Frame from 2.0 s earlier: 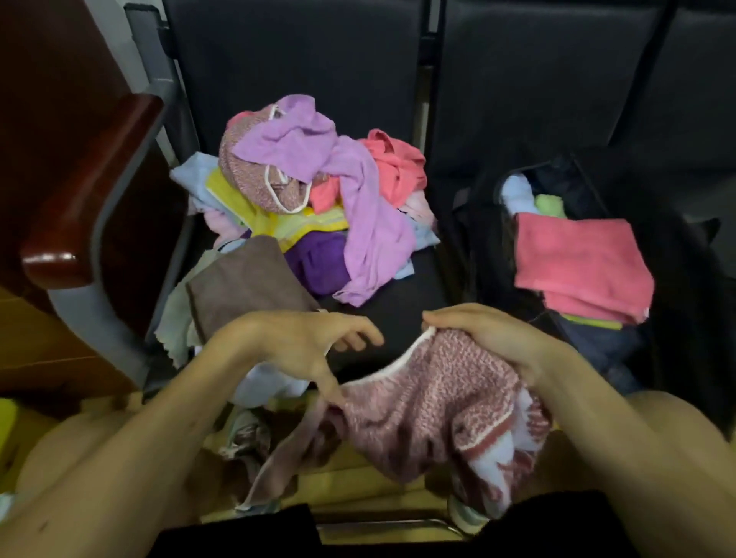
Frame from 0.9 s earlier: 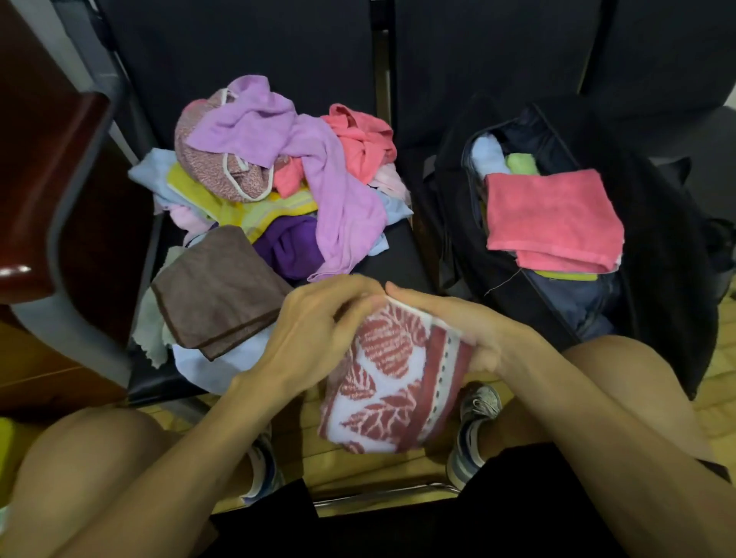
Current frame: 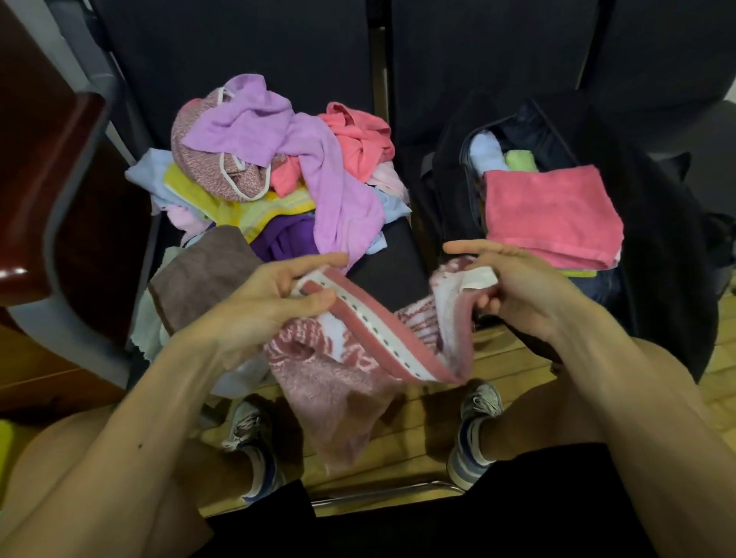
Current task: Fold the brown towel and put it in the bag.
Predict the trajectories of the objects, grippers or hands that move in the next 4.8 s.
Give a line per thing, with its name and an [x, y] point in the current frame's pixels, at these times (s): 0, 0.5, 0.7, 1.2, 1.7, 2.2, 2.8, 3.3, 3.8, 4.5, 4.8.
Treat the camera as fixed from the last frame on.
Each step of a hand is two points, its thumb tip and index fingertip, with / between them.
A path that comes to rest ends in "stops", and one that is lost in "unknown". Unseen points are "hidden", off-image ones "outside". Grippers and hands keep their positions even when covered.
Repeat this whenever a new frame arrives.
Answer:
reddish-brown leaf-patterned towel: [366, 351] [368, 322] [377, 309] [382, 318] [385, 351] [382, 365] [375, 348] [372, 317] [368, 326] [360, 312] [335, 321]
left hand: [345, 301]/[351, 261] [253, 245]/[241, 242] [245, 231]/[247, 233] [279, 244]/[286, 255] [363, 274]/[369, 286] [375, 279]/[380, 281] [363, 270]/[374, 263] [321, 256]/[328, 261] [300, 237]/[310, 246] [264, 215]/[278, 218] [238, 216]/[252, 213]
right hand: [467, 272]/[442, 255] [517, 238]/[514, 263] [536, 211]/[524, 232] [489, 231]/[481, 243] [399, 283]/[394, 289] [380, 298]/[371, 314] [405, 296]/[422, 270] [431, 273]/[454, 258] [389, 324]/[379, 286] [386, 345]/[371, 311] [374, 369]/[360, 347]

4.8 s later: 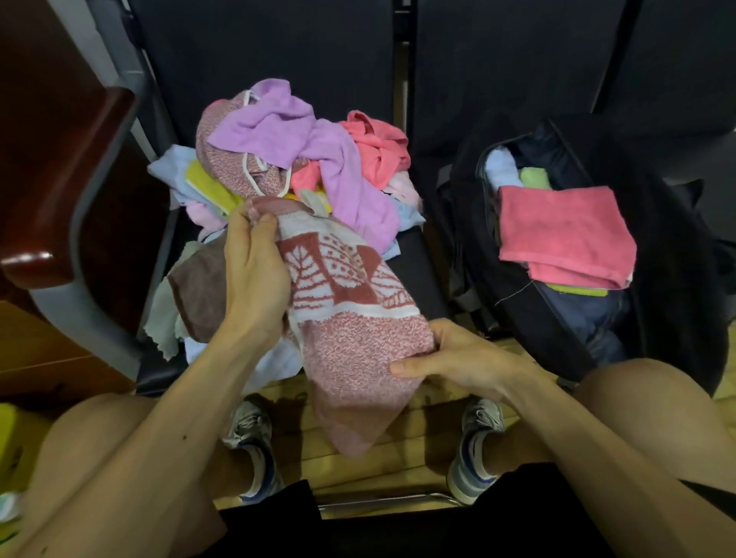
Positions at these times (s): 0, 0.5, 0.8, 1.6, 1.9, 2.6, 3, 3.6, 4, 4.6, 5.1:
reddish-brown leaf-patterned towel: [354, 322] [423, 352] [453, 347] [411, 324] [416, 344] [452, 350] [396, 332] [388, 351] [403, 354] [398, 346] [393, 325]
left hand: [267, 214]/[283, 212] [312, 234]/[351, 257] [328, 245]/[404, 277] [366, 255]/[385, 261] [373, 295]/[391, 304] [413, 333]/[401, 303] [362, 278]/[349, 238] [359, 300]/[363, 291] [367, 322]/[367, 289] [371, 297]/[359, 284] [377, 278]/[363, 272]
right hand: [390, 372]/[376, 350] [462, 331]/[424, 299] [489, 287]/[455, 273] [447, 301]/[429, 286] [481, 313]/[438, 300] [462, 305]/[446, 302] [461, 297]/[467, 251] [434, 339]/[440, 308] [443, 313]/[448, 272] [455, 294]/[458, 279] [468, 286]/[463, 282]

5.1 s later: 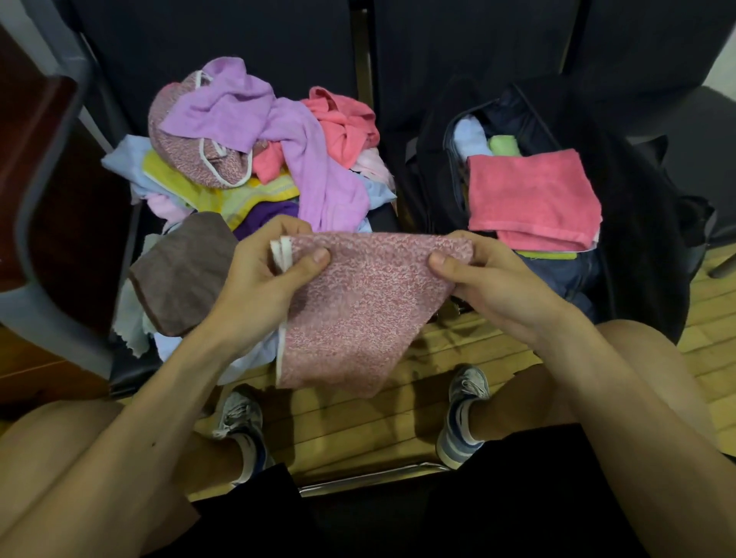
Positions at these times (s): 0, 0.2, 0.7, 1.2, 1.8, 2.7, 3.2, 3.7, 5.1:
reddish-brown leaf-patterned towel: [354, 301] [347, 293] [413, 325] [393, 316] [405, 268] [384, 286] [360, 296] [395, 286] [594, 213]
left hand: [333, 256]/[319, 250] [295, 213]/[306, 213] [317, 235]/[372, 256] [355, 295]/[360, 275] [337, 283]/[339, 249] [327, 265]/[328, 252] [323, 252]/[323, 226] [337, 201]/[358, 226] [590, 193]/[600, 181]
right hand: [426, 256]/[423, 253] [371, 358]/[368, 315] [423, 256]/[394, 252] [417, 298]/[405, 291] [437, 232]/[434, 219] [461, 244]/[444, 209] [390, 311]/[387, 263] [427, 262]/[423, 238] [664, 160]/[691, 146]

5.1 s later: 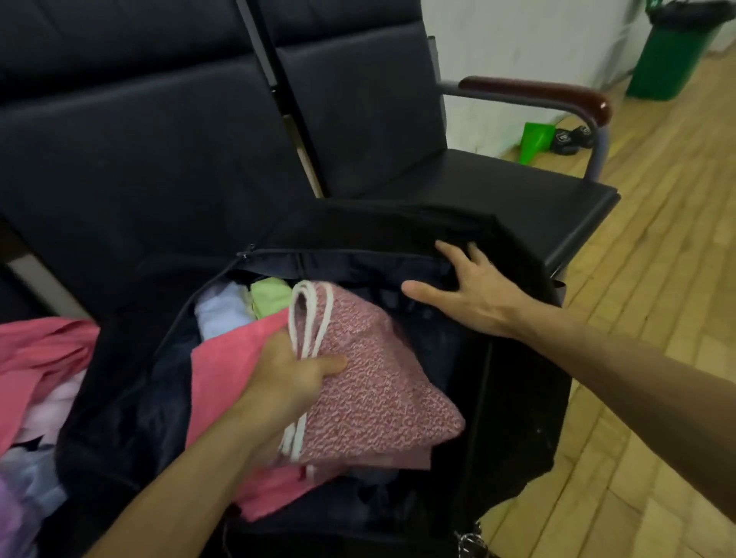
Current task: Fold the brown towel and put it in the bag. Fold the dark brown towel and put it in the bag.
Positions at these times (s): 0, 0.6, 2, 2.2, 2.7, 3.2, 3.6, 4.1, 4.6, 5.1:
reddish-brown leaf-patterned towel: [366, 380] [408, 339] hidden hidden hidden [417, 347] stops
black duffel bag: [322, 385] [303, 455] stops
left hand: [346, 358]/[348, 338] [401, 345]/[374, 314] outside outside unknown
right hand: [404, 285]/[436, 240] [408, 347]/[421, 299] outside outside outside unknown

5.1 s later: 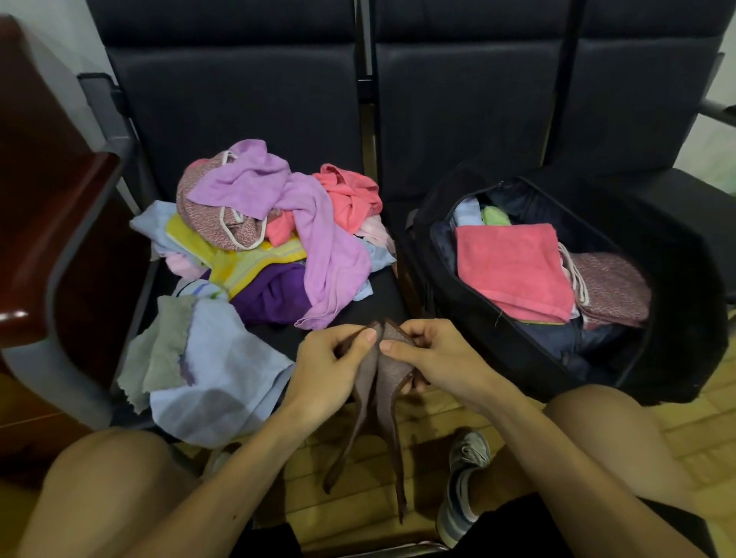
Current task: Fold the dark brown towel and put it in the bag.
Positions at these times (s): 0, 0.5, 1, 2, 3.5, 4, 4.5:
dark brown towel: [377, 391] [368, 395] [349, 380] [362, 366] [370, 380] [368, 373] [379, 346]
left hand: [369, 331]/[384, 332] [387, 342]/[384, 332] [357, 331]/[362, 324] [290, 283]/[326, 307] [301, 349]/[343, 341] [294, 343]/[330, 335] [344, 321]/[369, 327]
right hand: [379, 342]/[384, 351] [386, 311]/[364, 346] [395, 331]/[401, 320] [385, 339]/[366, 325] [411, 335]/[393, 312] [390, 326]/[370, 346] [397, 332]/[392, 318]

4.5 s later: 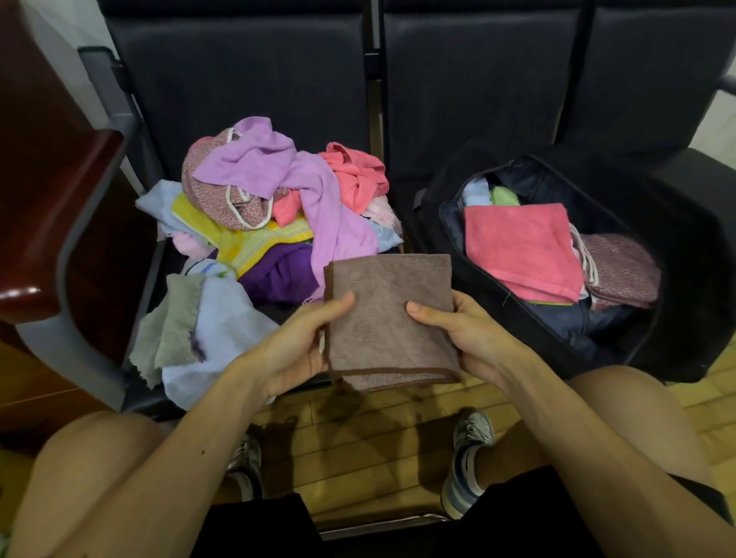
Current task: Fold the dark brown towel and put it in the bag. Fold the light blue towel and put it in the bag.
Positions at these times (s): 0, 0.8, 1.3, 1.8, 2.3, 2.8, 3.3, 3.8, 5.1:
dark brown towel: [390, 320] [388, 336] [375, 354] [423, 263] [507, 208] [478, 194] [492, 179] [473, 187] [473, 187]
light blue towel: [221, 334] [221, 334] [221, 334] [221, 334] [221, 334] [221, 334] [221, 334] [221, 334] [321, 254]
left hand: [354, 297]/[378, 304] [337, 317]/[345, 313] [353, 345]/[360, 305] [414, 262]/[386, 219] [493, 206]/[496, 189] [467, 194]/[466, 180] [468, 173]/[479, 171] [272, 276]/[281, 269] [302, 257]/[313, 277]
right hand: [407, 308]/[401, 295] [429, 333]/[420, 327] [399, 359]/[436, 338] [428, 291]/[443, 255] [514, 211]/[521, 198] [481, 195]/[492, 182] [491, 185]/[491, 180] [309, 286]/[311, 280] [342, 217]/[358, 233]

